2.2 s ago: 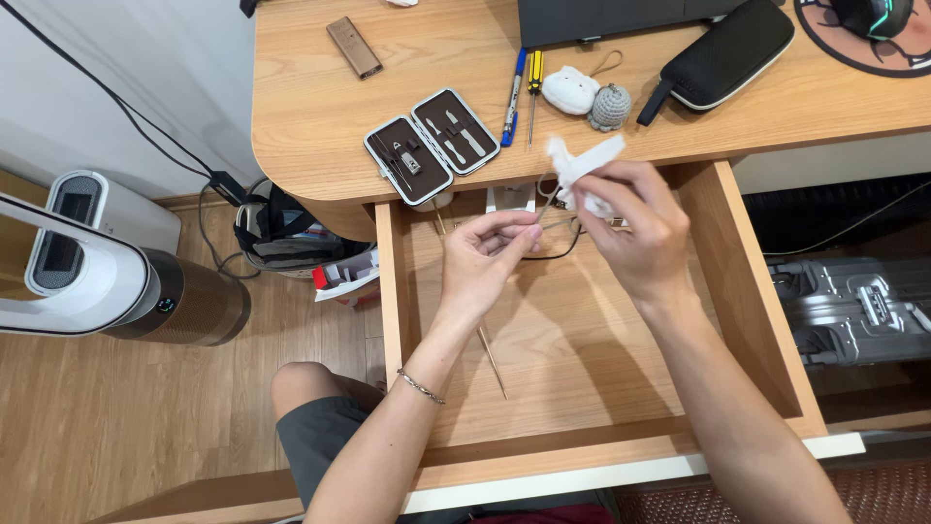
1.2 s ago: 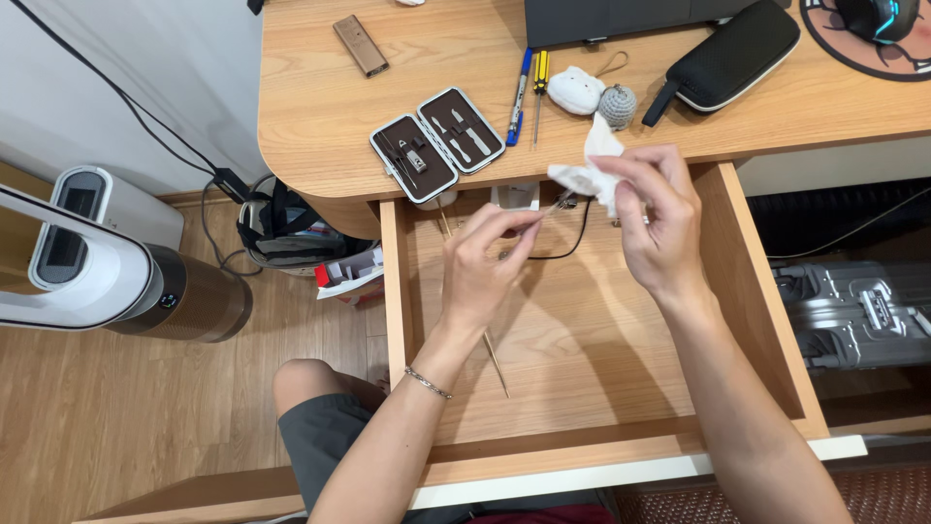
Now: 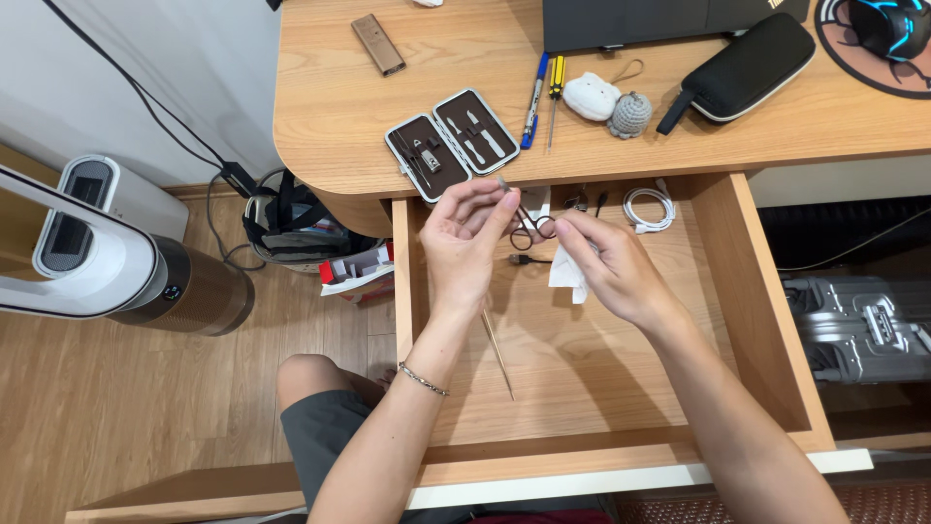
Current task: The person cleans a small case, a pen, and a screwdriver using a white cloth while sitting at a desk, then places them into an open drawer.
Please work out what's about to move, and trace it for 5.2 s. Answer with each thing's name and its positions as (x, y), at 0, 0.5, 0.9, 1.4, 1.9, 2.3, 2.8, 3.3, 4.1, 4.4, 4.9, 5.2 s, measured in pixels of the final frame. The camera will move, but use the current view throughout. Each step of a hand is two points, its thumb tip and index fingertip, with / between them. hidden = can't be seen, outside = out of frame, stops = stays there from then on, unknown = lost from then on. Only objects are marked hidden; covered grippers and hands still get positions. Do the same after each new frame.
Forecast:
white cleaning cloth: (569, 271) (566, 275) (529, 234) (510, 199) (487, 183) (497, 173) (489, 142) (492, 148) (500, 147) (492, 154) (489, 146) (484, 146)
small metal scissors: (525, 220) (522, 218) (493, 196) (461, 172) (446, 158) (444, 156) (438, 157) (440, 157) (450, 166) (441, 170) stops
left hand: (512, 199)/(496, 184) (509, 192)/(484, 175) (427, 161)/(407, 121) (404, 135)/(402, 111) (405, 133)/(401, 110) (406, 133)/(404, 109) (462, 180)/(409, 108) (453, 203)/(406, 101) stops
right hand: (562, 230)/(545, 235) (546, 235)/(530, 254) (509, 193)/(521, 226) (477, 166)/(501, 195) (460, 152)/(483, 175) (453, 151)/(493, 178) (463, 165)/(467, 151) (457, 169)/(468, 149) (476, 159)/(482, 156) (465, 170)/(476, 164) (457, 176)/(476, 164) (451, 178)/(472, 164)

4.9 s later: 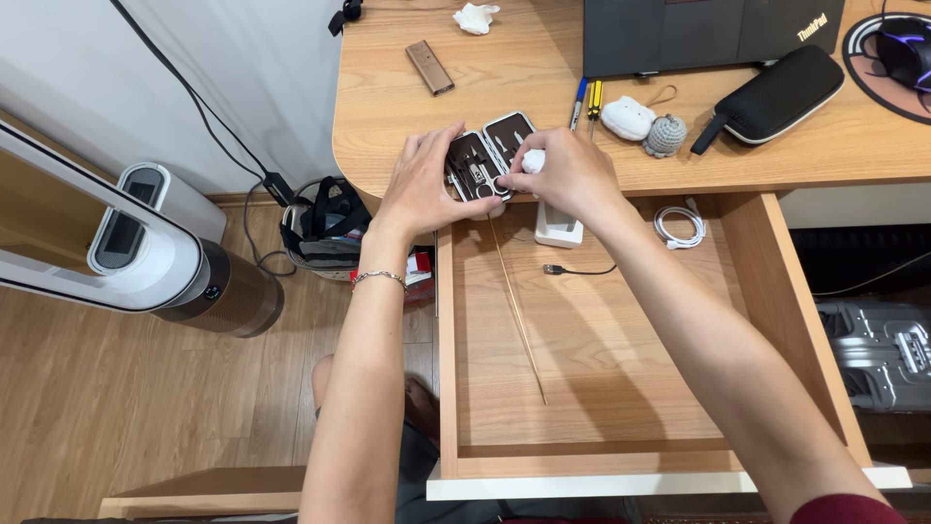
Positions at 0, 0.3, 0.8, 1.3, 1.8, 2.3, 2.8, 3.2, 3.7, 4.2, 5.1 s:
white cleaning cloth: (534, 162) (529, 162) (533, 167) (519, 174) (561, 137) (531, 155) (536, 175) (534, 181) (545, 179) (554, 165) (656, 226)
slim metal cuticle tool: (502, 147) (502, 147) (502, 147) (502, 147) (502, 147) (502, 147) (509, 157) (502, 157) (508, 161) (517, 173) (624, 196)
left hand: (495, 212)/(457, 120) (496, 215)/(458, 121) (496, 213)/(467, 126) (496, 215)/(461, 124) (494, 215)/(475, 128) (495, 213)/(468, 135) (495, 207)/(461, 135) (495, 207)/(460, 135) (496, 207)/(460, 137) (496, 208)/(459, 135) (584, 199)/(594, 198)
right hand: (502, 188)/(520, 178) (497, 190)/(516, 177) (502, 190)/(500, 170) (494, 198)/(493, 178) (527, 136)/(531, 132) (522, 179)/(525, 165) (520, 179)/(541, 150) (513, 184)/(540, 154) (525, 183)/(553, 159) (526, 200)/(574, 175) (626, 215)/(640, 204)

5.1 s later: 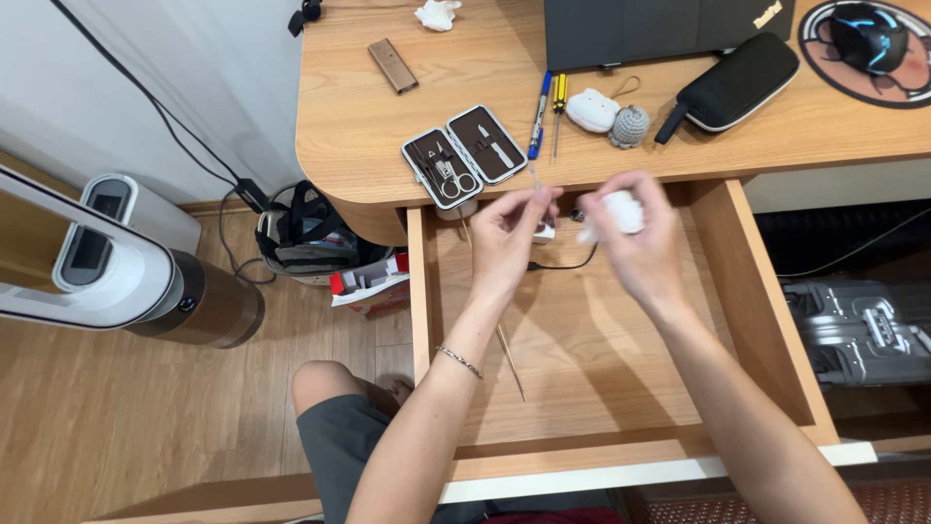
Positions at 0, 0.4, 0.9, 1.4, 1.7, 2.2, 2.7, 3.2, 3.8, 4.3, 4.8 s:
white cleaning cloth: (618, 214) (596, 178) (610, 187) (607, 200) (590, 206) (605, 200) (601, 209) (591, 228) (596, 224) (583, 232) (583, 236)
slim metal cuticle tool: (535, 180) (578, 196) (595, 216) (581, 203) (580, 214) (579, 195) (583, 192) (579, 195) (577, 209) (559, 207) (530, 199)
left hand: (546, 191)/(556, 189) (570, 221)/(566, 221) (588, 230)/(582, 231) (570, 221)/(570, 219) (571, 222)/(566, 226) (573, 219)/(573, 218) (568, 219)/(564, 212) (569, 222)/(566, 224) (570, 214)/(559, 198) (550, 203)/(547, 204) (512, 184)/(512, 180)
right hand: (588, 204)/(602, 193) (604, 192)/(608, 158) (608, 193)/(611, 179) (607, 191)/(599, 179) (582, 208)/(577, 201) (607, 192)/(604, 182) (595, 195)/(593, 186) (583, 211)/(576, 204) (577, 214)/(573, 208) (567, 232)/(559, 229) (549, 233)/(543, 232)

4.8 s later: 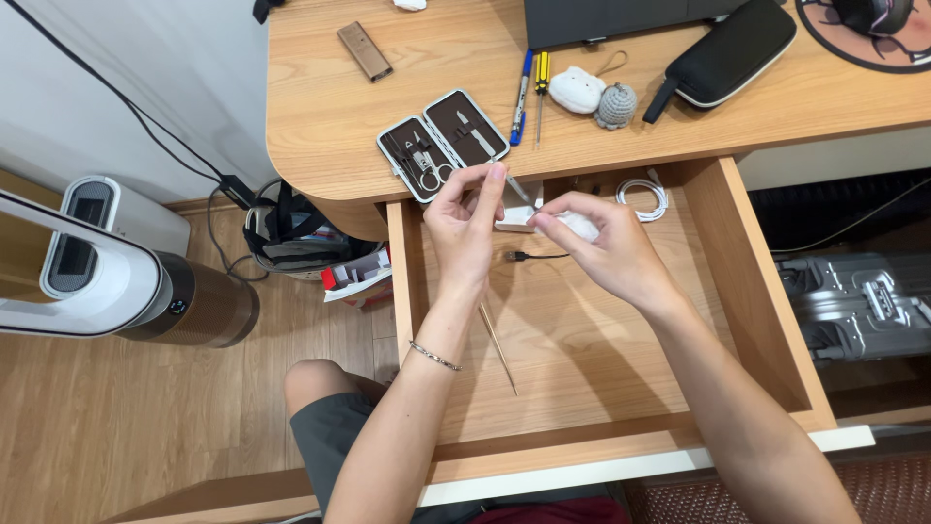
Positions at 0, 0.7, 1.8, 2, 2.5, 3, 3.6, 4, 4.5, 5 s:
white cleaning cloth: (576, 226) (554, 175) (509, 157) (498, 153) (486, 133) (494, 133) (503, 136) (510, 137) (517, 139) (575, 185)
slim metal cuticle tool: (518, 189) (487, 151) (459, 144) stops
flat metal nail file: (477, 134) (477, 134) (477, 134) (477, 134) (477, 134) (477, 134) (477, 128) (482, 135) (488, 141) (526, 159)
left hand: (499, 174)/(500, 169) (410, 114)/(413, 107) (426, 125)/(426, 103) (426, 125)/(426, 103) (425, 126)/(426, 106) (472, 172)/(427, 91) (464, 183)/(423, 89) (464, 181)/(422, 90) (462, 181)/(423, 89) (475, 180)/(416, 64)
right hand: (540, 223)/(535, 222) (512, 173)/(521, 178) (471, 163)/(491, 164) (472, 161)/(483, 158) (461, 142)/(477, 138) (489, 152)/(510, 127) (483, 161)/(506, 123) (485, 173)/(518, 137) (501, 162)/(524, 145) (536, 188)/(540, 192)

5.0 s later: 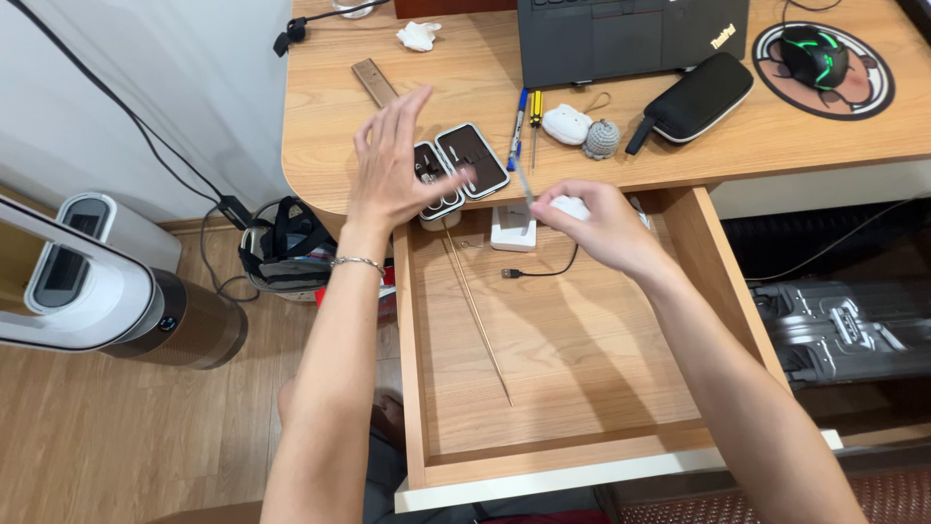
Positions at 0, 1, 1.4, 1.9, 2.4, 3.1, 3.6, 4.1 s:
white cleaning cloth: (569, 208) (593, 216) (577, 209) (583, 215) (572, 202) (583, 232) (588, 224) (580, 239)
flat metal nail file: (525, 185) (570, 196) (571, 194) (563, 194) (569, 205) (568, 212) (565, 199) (566, 209)
left hand: (480, 201)/(434, 99) (553, 231)/(555, 219) (554, 230)/(558, 220) (547, 227)/(552, 218) (554, 233)/(558, 224) (556, 234)/(556, 226) (548, 231)/(547, 229) (556, 232)/(552, 233)
right hand: (535, 210)/(538, 214) (577, 216)/(582, 204) (572, 213)/(570, 199) (564, 224)/(557, 207) (579, 209)/(576, 194) (569, 220)/(563, 214) (583, 210)/(578, 200) (567, 218)/(564, 212)

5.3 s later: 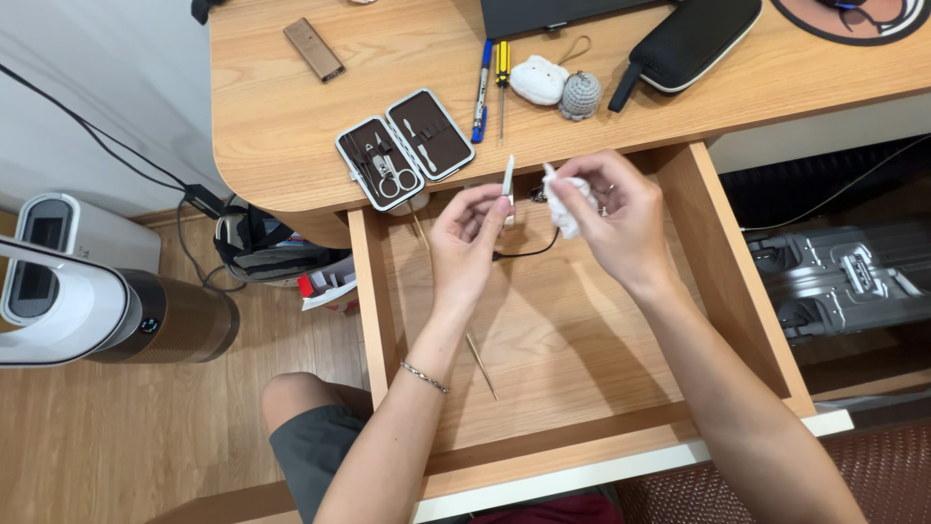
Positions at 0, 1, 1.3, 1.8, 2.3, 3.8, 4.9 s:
white cleaning cloth: (567, 202) (589, 187) (553, 209) (577, 182) (566, 187) (593, 200) (580, 193)
flat metal nail file: (508, 183) (549, 209) (537, 190) (544, 193) (541, 198) (557, 214) (540, 190)
left hand: (507, 202)/(504, 188) (538, 227)/(542, 232) (524, 214)/(532, 206) (529, 218)/(539, 210) (529, 217)/(539, 209) (531, 218)/(538, 217) (528, 216)/(531, 204)
right hand: (554, 186)/(558, 174) (565, 189)/(580, 157) (533, 215)/(537, 198) (568, 182)/(565, 166) (555, 192)/(555, 176) (568, 188)/(561, 180) (552, 181)/(560, 172)

